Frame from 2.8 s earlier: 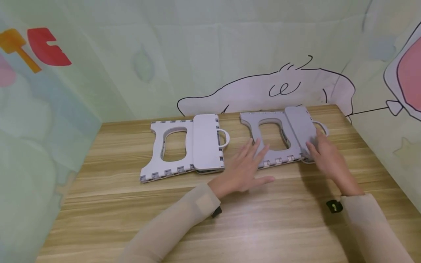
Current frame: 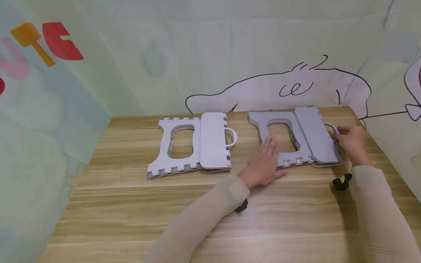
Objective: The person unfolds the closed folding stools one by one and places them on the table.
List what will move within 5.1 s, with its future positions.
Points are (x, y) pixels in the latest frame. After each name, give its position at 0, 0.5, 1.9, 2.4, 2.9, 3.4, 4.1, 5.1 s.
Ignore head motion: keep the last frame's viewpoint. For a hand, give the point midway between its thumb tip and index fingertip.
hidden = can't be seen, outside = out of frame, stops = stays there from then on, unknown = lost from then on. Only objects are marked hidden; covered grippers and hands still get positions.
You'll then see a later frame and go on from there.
gray folding stool: (301, 137) (301, 136) (302, 131) (302, 129) (300, 127) (297, 124) (292, 121) (281, 116)
left hand: (275, 155) (275, 156) (272, 155) (271, 154) (268, 154) (266, 153) (263, 151) (257, 148)
right hand: (327, 131) (329, 127) (335, 114) (335, 109) (335, 103) (332, 97) (322, 88) (300, 78)

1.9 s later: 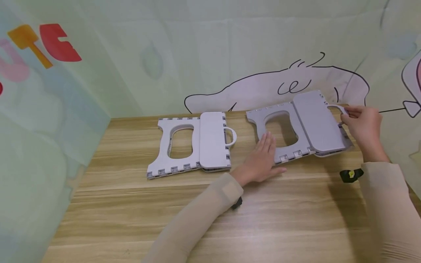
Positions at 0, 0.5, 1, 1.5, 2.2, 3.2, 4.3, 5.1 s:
gray folding stool: (301, 128) (301, 126) (299, 124) (296, 121) (291, 118) (280, 113) (267, 113) (260, 111)
left hand: (272, 153) (270, 152) (268, 152) (265, 151) (262, 148) (256, 146) (250, 144) (247, 142)
right hand: (333, 111) (333, 106) (332, 100) (330, 94) (320, 85) (298, 75) (270, 73) (258, 72)

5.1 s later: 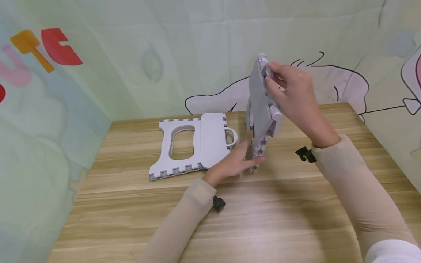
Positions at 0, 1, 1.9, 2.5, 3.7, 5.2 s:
left hand: (248, 142) (247, 147) (245, 152) stops
right hand: (258, 72) (249, 73) (249, 74) (250, 75) (261, 123) (249, 147)

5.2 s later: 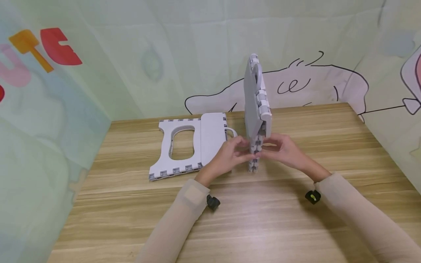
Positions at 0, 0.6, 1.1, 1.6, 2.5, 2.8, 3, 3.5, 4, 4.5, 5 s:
gray folding stool: (257, 111) (258, 111) (259, 111) (262, 112) (266, 112) (267, 113) (268, 113) (270, 114) (272, 114) (274, 115) (276, 116)
right hand: (249, 147) (251, 147) (254, 146) (259, 146) (270, 146) (273, 145) (274, 145) (277, 145) (282, 145) (286, 145) (288, 145)

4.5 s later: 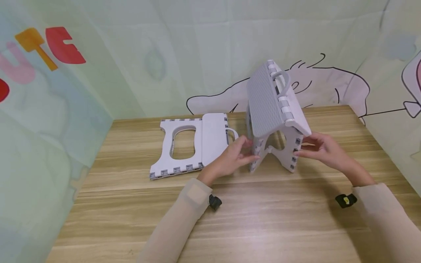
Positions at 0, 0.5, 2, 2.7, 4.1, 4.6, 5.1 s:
gray folding stool: (276, 116) (277, 117) (283, 119) (285, 120) stops
left hand: (247, 152) (248, 152) (248, 152) (249, 153) (239, 119) (256, 102) (274, 94)
right hand: (287, 145) (289, 146) (296, 147) (297, 149) (317, 126) (317, 97) (294, 87)

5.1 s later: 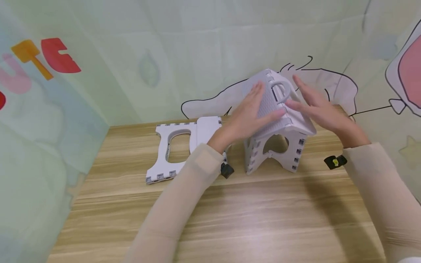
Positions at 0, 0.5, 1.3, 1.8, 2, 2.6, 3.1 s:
right hand: (282, 88) (273, 92) (272, 95) (273, 95) (273, 95) (274, 95) (277, 94)

